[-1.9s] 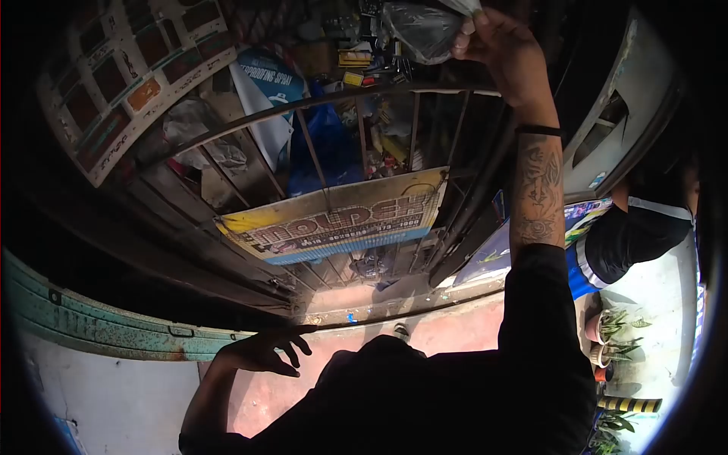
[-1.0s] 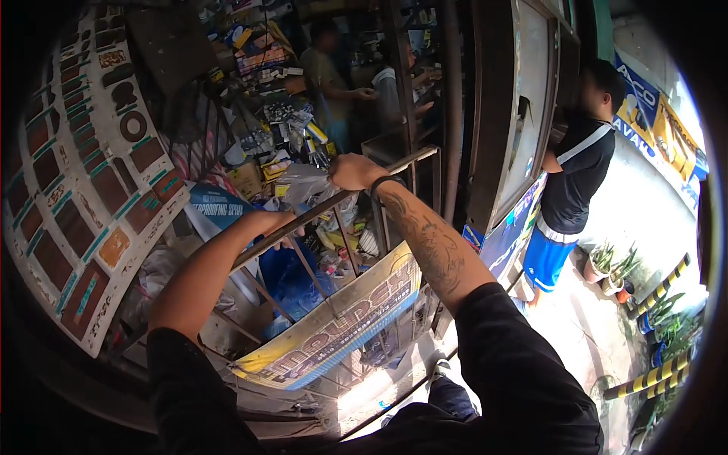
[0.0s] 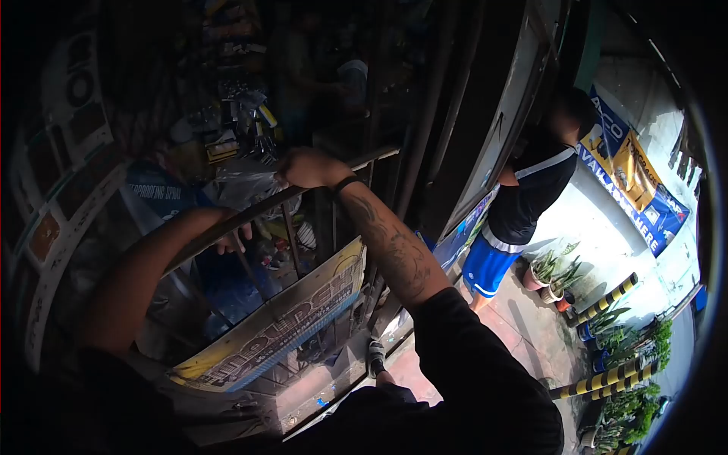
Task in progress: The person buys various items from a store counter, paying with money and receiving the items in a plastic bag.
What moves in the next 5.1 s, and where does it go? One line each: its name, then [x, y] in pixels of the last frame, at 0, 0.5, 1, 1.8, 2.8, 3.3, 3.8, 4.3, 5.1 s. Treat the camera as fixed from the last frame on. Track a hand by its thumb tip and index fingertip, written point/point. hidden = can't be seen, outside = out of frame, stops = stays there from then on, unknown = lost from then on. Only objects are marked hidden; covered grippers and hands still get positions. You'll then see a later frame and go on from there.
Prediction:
clear plastic bag with small items: [250, 185] [252, 175] [250, 177] [246, 157] stops
left hand: [242, 252]/[242, 239] [239, 231]/[249, 216] [254, 242]/[266, 217] [286, 196]/[288, 178] [274, 202]/[270, 199] [272, 194]/[265, 190] [274, 190]/[263, 185] [274, 207]/[258, 199] [269, 206]/[261, 194]

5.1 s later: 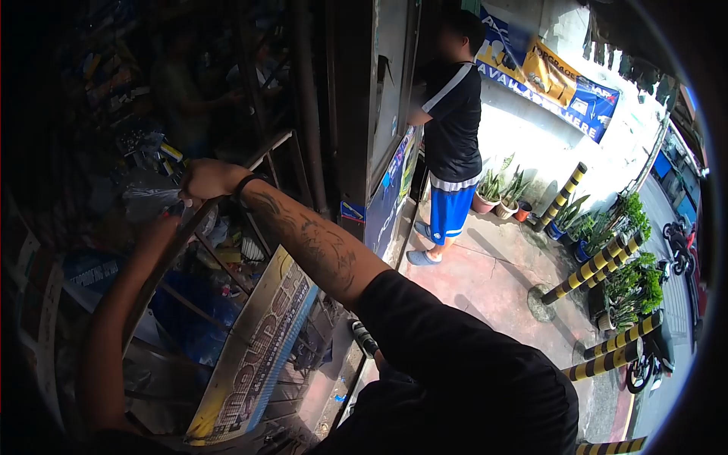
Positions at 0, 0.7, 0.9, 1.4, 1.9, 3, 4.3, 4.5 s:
clear plastic bag with small items: [154, 200] [152, 196] [149, 180] [121, 165] [144, 168] [145, 182] hidden hidden
left hand: [189, 240]/[178, 231] [188, 243]/[178, 231] [199, 232]/[192, 206] [178, 208]/[174, 196] [172, 212]/[180, 210] [172, 232]/[176, 232] unknown
right hand: [189, 199]/[190, 201] [187, 200]/[188, 200] [184, 189]/[187, 197] [147, 205]/[154, 195] [151, 210]/[158, 202] [168, 213]/[169, 200] [174, 227]/[166, 218] [195, 234]/[185, 224]

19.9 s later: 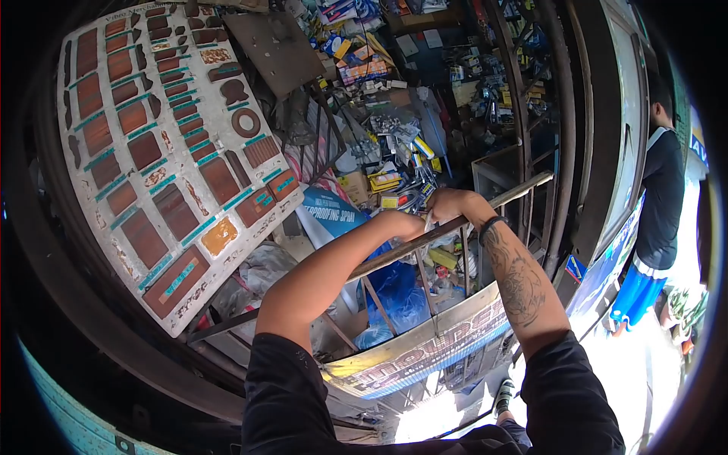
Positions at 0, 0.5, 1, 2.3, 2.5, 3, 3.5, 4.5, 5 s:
clear plastic bag with small items: [430, 221] [430, 220] [429, 221] [417, 216] [402, 193] [332, 139] [369, 140] [397, 143] [403, 144]
left hand: [417, 238]/[409, 243] [419, 241]/[412, 241] [429, 242]/[413, 243] [411, 215]/[412, 215] [378, 191]/[382, 192] [346, 164]/[358, 162] [383, 165]/[396, 165] [403, 174]/[413, 169] [405, 176]/[413, 168]
right hand: [432, 218]/[434, 212] [434, 218]/[439, 214] [435, 217]/[439, 214] [433, 198]/[433, 193] [433, 208]/[435, 195] [429, 218]/[438, 212] [416, 216]/[423, 192] [412, 205]/[429, 200] [415, 203]/[433, 181]

